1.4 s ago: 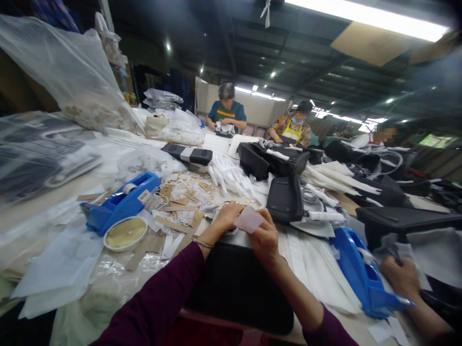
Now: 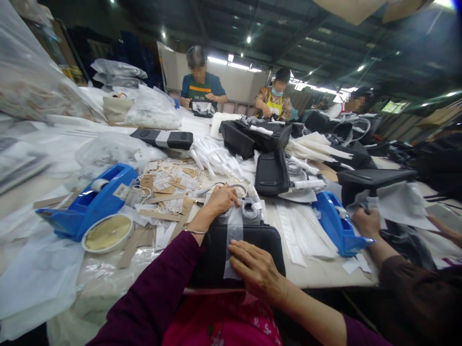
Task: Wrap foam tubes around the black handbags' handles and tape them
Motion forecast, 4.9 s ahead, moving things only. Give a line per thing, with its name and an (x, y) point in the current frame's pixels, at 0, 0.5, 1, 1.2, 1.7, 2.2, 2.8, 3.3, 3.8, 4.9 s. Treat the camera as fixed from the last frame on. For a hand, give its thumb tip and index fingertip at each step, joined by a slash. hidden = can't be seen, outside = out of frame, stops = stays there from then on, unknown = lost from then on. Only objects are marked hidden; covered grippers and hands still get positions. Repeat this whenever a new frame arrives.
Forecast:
narrow translucent wrapping strip: (235, 233) (236, 242) (238, 247) (239, 258) (240, 270) (241, 276) (237, 278) (235, 261) (236, 259) (243, 244)
left hand: (229, 200)/(240, 206) (240, 214)/(240, 220) (232, 258)/(249, 249) (235, 264)/(249, 250) (236, 273)/(250, 254) (238, 278)/(251, 256) (237, 276)/(249, 254) (218, 272)/(232, 269) (222, 275)/(240, 265) (233, 275)/(250, 263)
right hand: (239, 265)/(229, 263) (240, 276)/(229, 275) (247, 288)/(234, 282) (266, 310)/(252, 300) (264, 334)/(254, 328) outside outside/(220, 340) (234, 244)/(234, 251) (234, 236)/(236, 241) (374, 220)/(377, 226)

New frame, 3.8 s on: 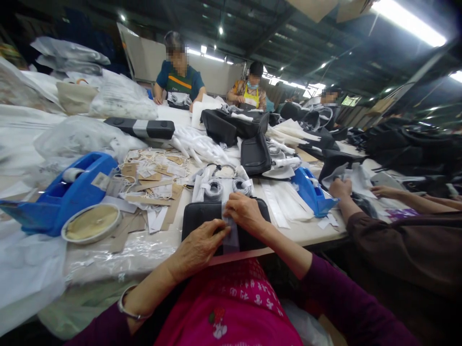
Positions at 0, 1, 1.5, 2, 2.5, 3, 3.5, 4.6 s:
narrow translucent wrapping strip: (230, 228) (235, 215) (234, 218) (232, 221) (230, 224) (232, 227) (233, 222) (232, 217)
left hand: (219, 242)/(235, 230) (228, 242)/(243, 228) unknown
right hand: (226, 210)/(228, 213) (337, 183)/(339, 187) (347, 193)/(347, 192) (336, 212)/(336, 215) (246, 209)/(244, 214) (226, 205)/(224, 205) (222, 200)/(214, 195) (259, 182)/(258, 182)

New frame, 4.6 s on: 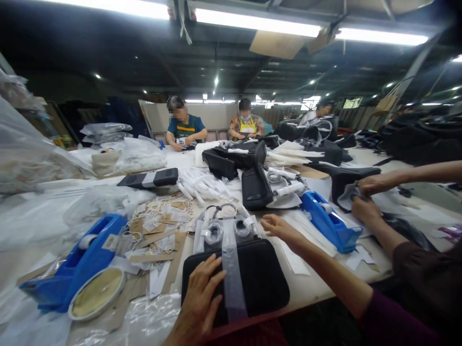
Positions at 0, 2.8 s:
black handbag with wrapped handles: (235, 269) (143, 170)
narrow translucent wrapping strip: (232, 274) (136, 167)
left hand: (214, 293)/(228, 274) (174, 170)/(173, 165)
right hand: (260, 222)/(261, 220) (185, 211)/(185, 200)

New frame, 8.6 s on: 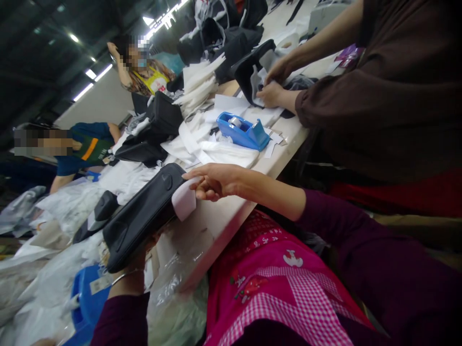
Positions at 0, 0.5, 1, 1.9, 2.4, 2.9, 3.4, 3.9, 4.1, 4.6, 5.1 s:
black handbag with wrapped handles: hidden hidden (187, 238) (185, 229) (157, 239) (159, 243) (156, 244) (155, 250) stops
wide white foam strip: (185, 199) (157, 130) (209, 133) (211, 138) stops
right hand: (182, 177)/(191, 189) (244, 132)/(242, 141) (202, 148)/(207, 149) (181, 187)/(180, 178) (145, 240)/(152, 243) (157, 238)/(160, 245) (150, 246)/(161, 247) (158, 245)/(151, 250) (157, 243)/(150, 247) (150, 271)/(147, 273) (151, 266)/(146, 280)

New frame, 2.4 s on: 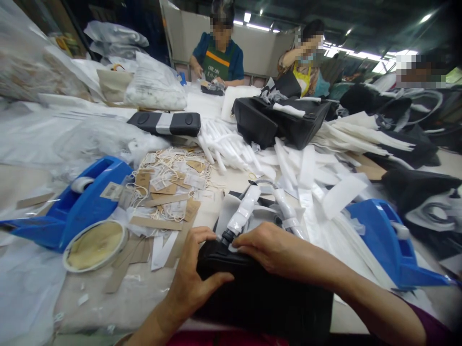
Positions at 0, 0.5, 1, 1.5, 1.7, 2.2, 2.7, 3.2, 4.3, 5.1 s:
black handbag with wrapped handles: (263, 277) (254, 278) (256, 281) (244, 282) (251, 282) (260, 300) (268, 308) (273, 305) (273, 309) (276, 313)
left hand: (229, 271)/(215, 242) (233, 283)/(218, 254) (232, 289)/(217, 259) (205, 268)/(209, 255) (213, 270)/(220, 263) (213, 278)/(223, 278) (225, 265)/(233, 267) (225, 252)/(234, 255) (235, 269)/(226, 254) outside/(255, 320)
right hand: (242, 250)/(244, 264) (247, 257)/(239, 268) (240, 265)/(239, 273) (251, 279)/(237, 271) (260, 281)/(243, 270) (220, 306)/(207, 296) (245, 326)/(224, 341) outside (251, 338)/outside (241, 343)/outside

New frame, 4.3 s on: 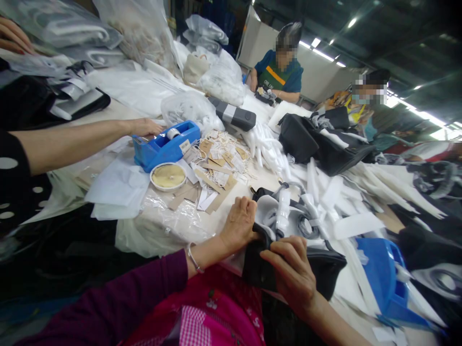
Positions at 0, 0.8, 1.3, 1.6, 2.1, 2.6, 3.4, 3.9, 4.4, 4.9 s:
black handbag with wrapped handles: (291, 255) (295, 255) (287, 245) (282, 245) (284, 244) (289, 242) (297, 241) (285, 240) (324, 252) (294, 243)
left hand: (259, 231)/(258, 217) (276, 280)/(270, 262) (258, 242)/(264, 236) (246, 245)/(252, 229) (244, 256)/(252, 234) (257, 238)/(259, 235) (266, 235)/(266, 214) (269, 230)/(259, 216) unknown
right hand: (277, 258)/(263, 257) (271, 257)/(261, 256) (256, 230)/(251, 228) (250, 229)/(250, 230) (253, 228)/(255, 231) (255, 228)/(255, 228) (274, 229)/(276, 231) (355, 259)/(352, 251) (345, 279)/(342, 271) (334, 272)/(335, 275)

